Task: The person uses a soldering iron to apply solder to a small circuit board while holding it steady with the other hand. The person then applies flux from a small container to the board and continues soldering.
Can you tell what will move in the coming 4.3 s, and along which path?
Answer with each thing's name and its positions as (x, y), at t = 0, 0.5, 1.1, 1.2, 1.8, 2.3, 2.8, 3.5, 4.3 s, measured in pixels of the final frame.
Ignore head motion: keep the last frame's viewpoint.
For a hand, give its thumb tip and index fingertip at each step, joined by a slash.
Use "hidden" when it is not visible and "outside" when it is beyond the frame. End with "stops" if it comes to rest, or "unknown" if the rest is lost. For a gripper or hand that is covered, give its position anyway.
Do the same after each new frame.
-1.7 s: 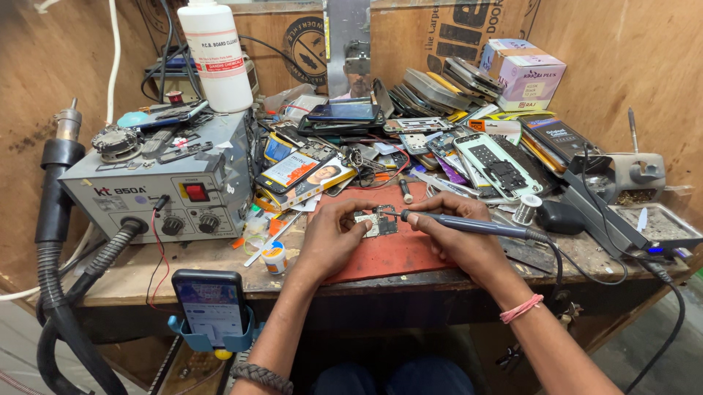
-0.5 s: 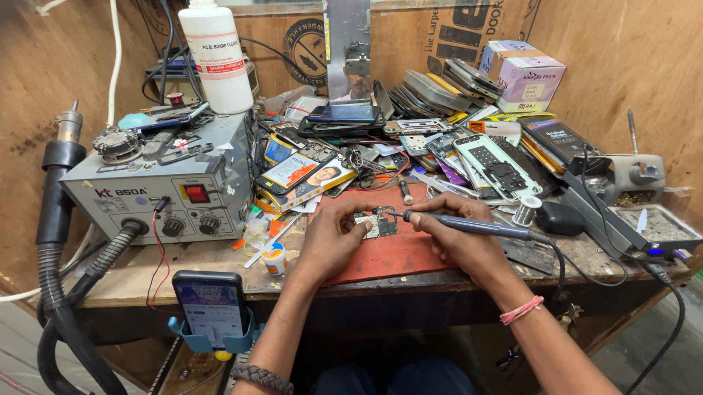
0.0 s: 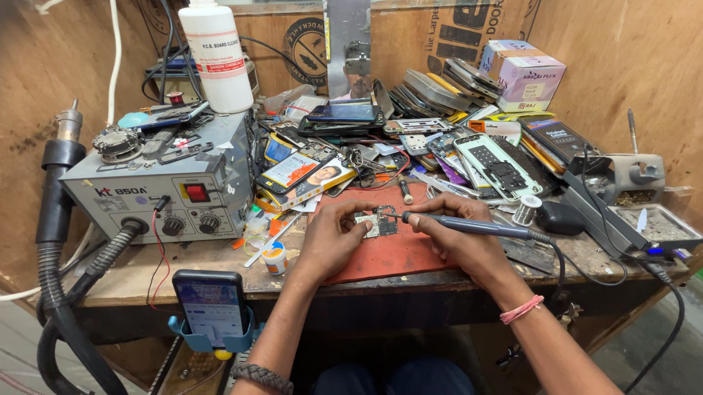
blue-grey soldering iron: (465, 225) (464, 225) (466, 226) (466, 226) (469, 227) (474, 224) (476, 223) (464, 224) (483, 212)
small phone circuit board: (376, 223) (377, 222) (377, 223) (376, 222) (376, 223) (374, 218) (389, 244) (365, 215) (360, 222)
left hand: (369, 226)/(373, 206) (370, 225)/(373, 207) (370, 226)/(373, 208) (369, 226)/(373, 207) (369, 225)/(373, 207) (368, 221)/(367, 194) (385, 220)/(376, 220) (370, 222)/(363, 210) (360, 218)/(353, 199)
right hand: (414, 219)/(414, 216) (413, 220)/(413, 217) (414, 222)/(415, 219) (415, 221)/(415, 219) (416, 223)/(416, 220) (424, 212)/(425, 209) (425, 211)/(425, 206) (415, 215)/(413, 203) (433, 202)/(440, 219)

